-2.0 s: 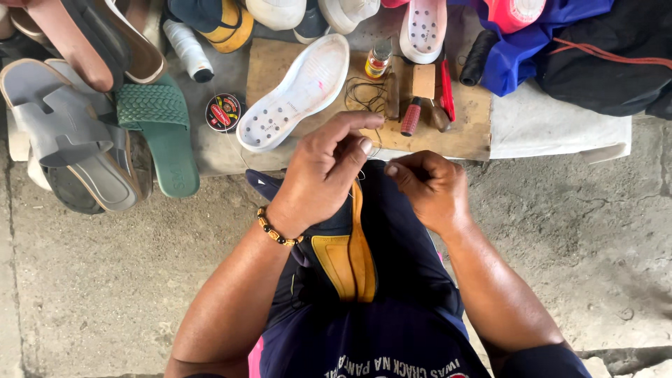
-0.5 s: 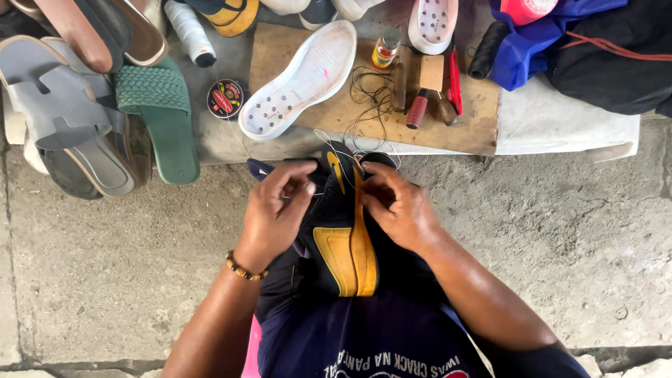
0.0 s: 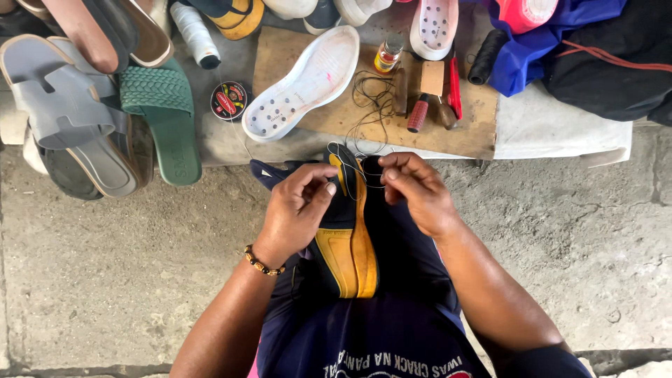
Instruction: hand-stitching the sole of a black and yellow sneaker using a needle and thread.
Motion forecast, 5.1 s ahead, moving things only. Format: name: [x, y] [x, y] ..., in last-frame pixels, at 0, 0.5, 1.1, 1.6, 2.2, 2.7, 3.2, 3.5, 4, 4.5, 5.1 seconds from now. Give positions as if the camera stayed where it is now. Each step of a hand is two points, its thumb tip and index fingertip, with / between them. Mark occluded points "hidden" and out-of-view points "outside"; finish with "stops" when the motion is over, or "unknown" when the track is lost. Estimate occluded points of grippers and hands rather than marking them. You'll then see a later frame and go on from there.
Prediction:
white thread: [359, 171] [360, 162] [386, 175] [385, 171] [380, 173] [383, 171] [363, 168] [387, 171] stops
left hand: [330, 186]/[336, 171] [345, 142]/[354, 139] [333, 102]/[363, 85] [329, 105]/[373, 83] [277, 97]/[314, 64] [396, 175]/[390, 118] [370, 180]/[370, 146] [388, 178]/[386, 158] [381, 167]/[398, 165] [398, 168]/[407, 165] [394, 165]/[400, 161]
right hand: [391, 174]/[383, 161] [370, 183]/[370, 190] [330, 219]/[342, 141] [326, 210]/[342, 134] [322, 249]/[326, 164] [387, 180]/[371, 126] [474, 180]/[388, 147] [462, 190]/[374, 162] [409, 222]/[374, 157] [403, 180]/[361, 156] [422, 254]/[377, 153]

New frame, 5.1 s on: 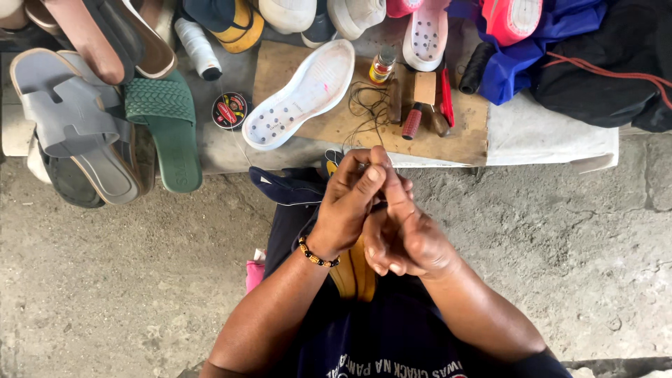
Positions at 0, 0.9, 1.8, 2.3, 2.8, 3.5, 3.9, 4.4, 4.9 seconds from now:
black and yellow sneaker: [351, 252] [351, 252] [351, 252] [351, 252] [351, 252] [351, 252] [341, 224] [340, 230] [335, 224]
wooden-handled stitching awl: [395, 100] [395, 100] [395, 100] [395, 100] [392, 102] [392, 94] [423, 99] [382, 166] [398, 184]
white thread: [382, 168] [371, 160] [382, 174] [374, 176] [371, 173] [371, 173] [371, 173] [361, 158] [378, 171]
left hand: [387, 166]/[394, 162] [369, 171]/[363, 185] [382, 165]/[378, 184] [393, 223]/[408, 220] [308, 173]/[325, 176] [332, 199]/[329, 194] [347, 183]/[345, 162] [353, 158]/[355, 135] [345, 214]/[344, 206]
right hand: [416, 249]/[371, 156] [374, 220]/[372, 160] [469, 191]/[404, 154] [420, 136]/[416, 123] [390, 88]/[405, 94] [384, 104]/[400, 89] [430, 93]/[414, 91] [369, 178]/[357, 151] [396, 188]/[388, 172]

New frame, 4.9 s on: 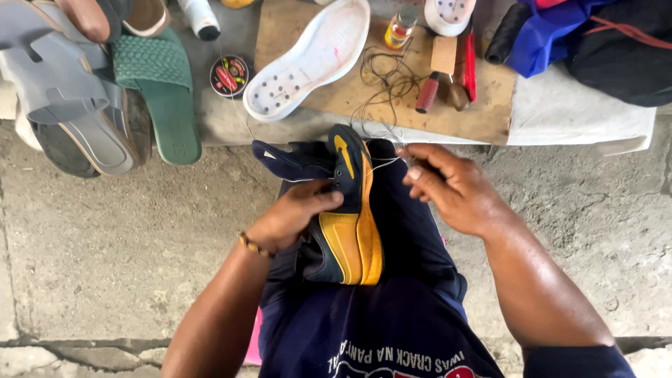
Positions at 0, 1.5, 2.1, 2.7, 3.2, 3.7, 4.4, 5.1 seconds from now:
wooden-handled stitching awl: [418, 171] [406, 186] [408, 191] [409, 199] [409, 197] [407, 196] [402, 184] [394, 174]
left hand: [355, 197]/[353, 188] [340, 211]/[349, 188] [357, 207]/[354, 193] [351, 205]/[348, 190] stops
right hand: [412, 172]/[404, 154] [387, 209]/[394, 203] [401, 204]/[387, 185] [401, 208]/[383, 188] [401, 208]/[382, 188] [401, 209]/[382, 189] [403, 200]/[376, 188] [390, 194]/[364, 184]

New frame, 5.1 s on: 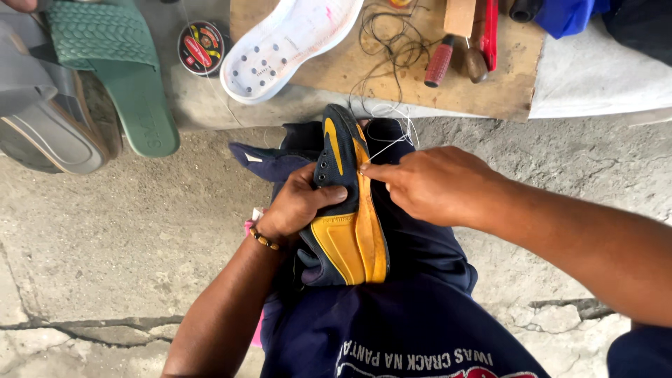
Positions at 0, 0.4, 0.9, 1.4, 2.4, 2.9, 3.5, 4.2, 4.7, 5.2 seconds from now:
black and yellow sneaker: [344, 202] [348, 201] [348, 201] [348, 201] [353, 209] [352, 206] [360, 229] stops
wooden-handled stitching awl: [404, 178] [411, 175] [403, 174] [399, 174] [400, 175] [390, 189] [411, 175] [431, 168] [477, 228] [428, 171]
white thread: [397, 130] [400, 134] [396, 132] [395, 133] [398, 133] [400, 133] [397, 137] [400, 146] [438, 191] [410, 133]
left hand: [352, 195]/[346, 180] [304, 180]/[305, 178] [293, 188]/[295, 171] [293, 179]/[296, 176] [355, 184]/[359, 176] [333, 180]/[335, 176] [273, 167]/[266, 176] [308, 171]/[306, 163] [406, 161]/[402, 173] [401, 138]/[403, 125]
right hand: [396, 187]/[365, 173] [401, 183]/[392, 170] [391, 178]/[395, 178] [386, 175]/[388, 173] [375, 180]/[400, 177] [375, 190]/[385, 192] [396, 178]/[387, 167] [409, 175]/[399, 168] [491, 238]/[453, 211] [393, 165]/[392, 167]

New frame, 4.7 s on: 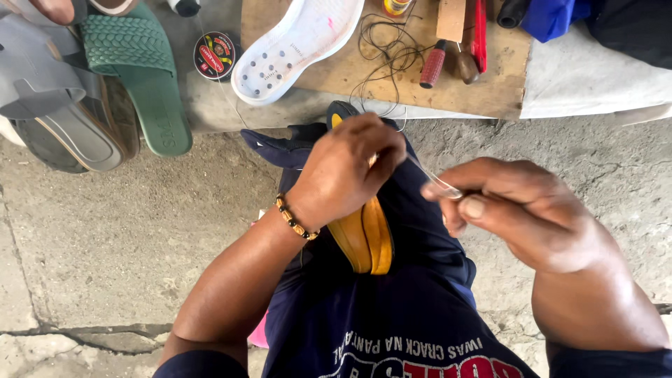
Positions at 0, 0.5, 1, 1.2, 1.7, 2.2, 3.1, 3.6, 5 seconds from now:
wooden-handled stitching awl: [460, 200] [420, 159] [452, 139] [422, 157] [428, 158] [415, 198] [398, 177] [420, 165] [411, 189]
white thread: [428, 175] [402, 123] [424, 111] [409, 126] [408, 115] [423, 148] [384, 166] [404, 140] [387, 160]
left hand: [397, 147]/[394, 158] [389, 118]/[391, 108] [422, 122]/[429, 111] [399, 104]/[420, 75] [331, 180]/[326, 172] [280, 175]/[277, 188] [289, 150]/[268, 165] [338, 165]/[343, 159] [342, 202]/[350, 178]
right hand: [473, 209]/[437, 184] [387, 154]/[386, 157] [418, 133]/[414, 120] [393, 153]/[403, 161] [407, 154]/[398, 122] [403, 161]/[377, 157] [357, 180]/[381, 177] [410, 146]/[410, 128] [406, 192]/[385, 173]

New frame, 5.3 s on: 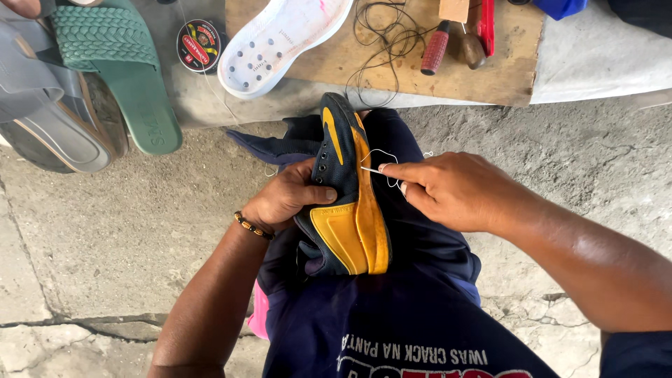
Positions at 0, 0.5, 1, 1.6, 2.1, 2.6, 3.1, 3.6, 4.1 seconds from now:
wooden-handled stitching awl: [410, 184] [402, 174] [405, 174] [400, 172] [399, 166] [396, 166] [393, 165] [396, 163] [390, 175]
white thread: [386, 159] [386, 159] [386, 159] [386, 159] [375, 141] [375, 140] [370, 141] [372, 140] [374, 152]
left hand: [340, 200]/[347, 175] [343, 196]/[348, 174] [344, 195]/[348, 174] [340, 188]/[343, 169] [281, 184]/[285, 175] [316, 171]/[323, 161] [295, 173]/[305, 166] [329, 174]/[339, 168] [327, 162]/[328, 166]
right hand: [410, 187]/[383, 170] [402, 177]/[377, 170] [398, 178]/[373, 171] [395, 177]/[375, 166] [392, 174]/[388, 165] [371, 168]/[379, 165] [374, 166]/[379, 166] [370, 168]/[391, 164] [374, 180]/[377, 186]

